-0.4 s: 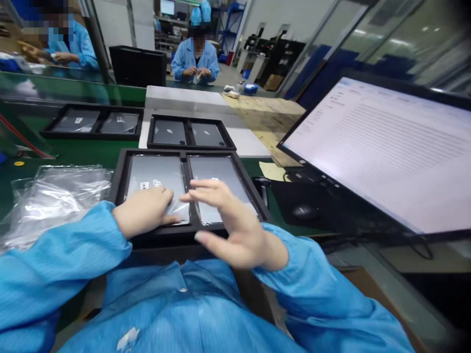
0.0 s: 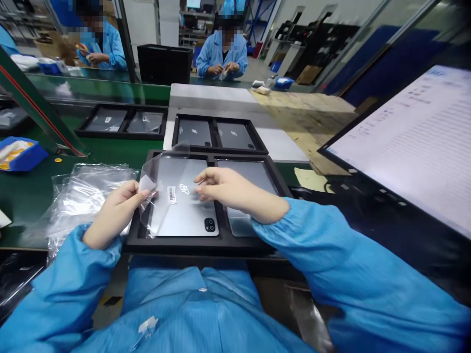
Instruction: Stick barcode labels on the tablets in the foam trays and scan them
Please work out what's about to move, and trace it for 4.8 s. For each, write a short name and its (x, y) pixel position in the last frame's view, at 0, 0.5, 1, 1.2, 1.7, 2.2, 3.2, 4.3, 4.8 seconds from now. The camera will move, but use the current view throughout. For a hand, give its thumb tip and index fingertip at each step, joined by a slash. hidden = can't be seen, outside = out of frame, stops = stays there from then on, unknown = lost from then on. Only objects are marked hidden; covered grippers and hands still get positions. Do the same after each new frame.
clear plastic film: (168, 186) (129, 177) (101, 197) (103, 188) hidden hidden hidden hidden hidden
clear plastic film: (249, 181) (249, 181) (249, 181) (249, 181) (249, 181) (249, 181) (240, 188) (180, 177) (140, 170)
white barcode label: (171, 194) (173, 192) (173, 191) (173, 190) (223, 150) (190, 191) hidden hidden hidden
left hand: (150, 190)/(143, 198) (125, 187)/(123, 188) (109, 224)/(106, 216) (117, 213)/(122, 199) (223, 209)/(214, 207) unknown
right hand: (194, 192)/(194, 185) (179, 201)/(175, 188) (180, 201)/(176, 188) (179, 202)/(175, 189) (219, 158)/(224, 143) (188, 187)/(191, 172) (309, 215)/(310, 219) (245, 189)/(249, 178) (247, 190)/(250, 181)

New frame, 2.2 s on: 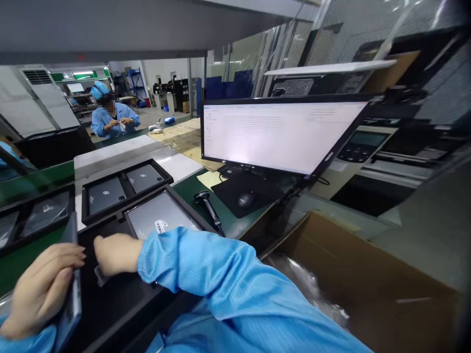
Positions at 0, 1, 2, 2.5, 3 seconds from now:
clear plastic film: (160, 218) (157, 231) (82, 269) (16, 303) (16, 303)
right hand: (99, 271)/(101, 251) (191, 231)/(195, 232) (162, 229)/(159, 219) (163, 230)/(160, 221) (164, 220)/(161, 214)

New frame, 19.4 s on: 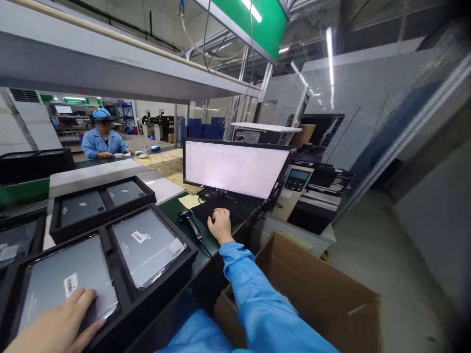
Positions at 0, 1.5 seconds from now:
white barcode label: (71, 284) (91, 288)
right hand: (211, 219)/(211, 220) (89, 288)/(83, 278)

